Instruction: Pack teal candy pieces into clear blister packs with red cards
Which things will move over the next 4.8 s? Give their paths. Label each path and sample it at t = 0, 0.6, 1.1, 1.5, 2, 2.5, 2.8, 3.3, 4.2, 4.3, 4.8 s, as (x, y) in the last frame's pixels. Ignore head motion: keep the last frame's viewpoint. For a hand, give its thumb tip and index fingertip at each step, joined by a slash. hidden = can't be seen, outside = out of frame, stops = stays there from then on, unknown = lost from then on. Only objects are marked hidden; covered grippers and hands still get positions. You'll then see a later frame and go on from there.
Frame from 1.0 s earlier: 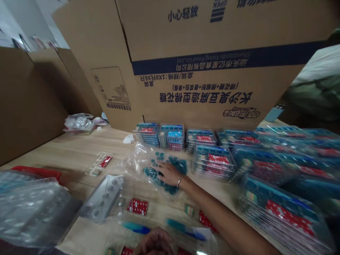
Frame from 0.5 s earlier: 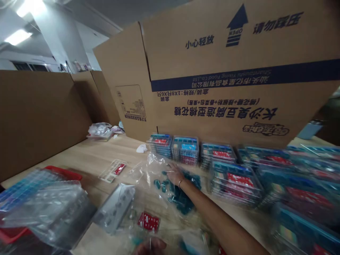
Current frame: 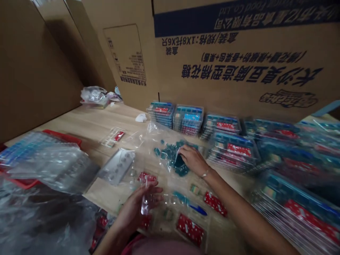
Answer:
teal candy piece: hidden (172, 190) (158, 186) (148, 195) (152, 182) (162, 180) (154, 191) (160, 194) hidden hidden hidden
teal candy piece: hidden hidden hidden hidden (180, 157) (178, 164) (178, 174) (166, 195) (158, 197) (154, 194) (156, 195)
clear plastic blister tray: (151, 199) (154, 189) (145, 189) (135, 199) (141, 187) (147, 187) hidden hidden hidden hidden hidden
left hand: (151, 186)/(156, 184) (156, 177)/(161, 174) (152, 184)/(149, 176) (138, 192)/(139, 184) (146, 183)/(146, 175) (156, 179)/(154, 172) (149, 190)/(134, 174) (163, 198)/(164, 191) (139, 209)/(135, 193) (137, 206)/(133, 193) (140, 208)/(136, 194)
right hand: (181, 154)/(176, 155) (172, 191)/(167, 186) (180, 172)/(175, 168) (161, 146)/(157, 147) (181, 160)/(177, 155) (181, 166)/(176, 161) (180, 178)/(178, 174) (165, 196)/(165, 194) (163, 205)/(162, 209) (158, 197)/(158, 200) (163, 200)/(157, 200)

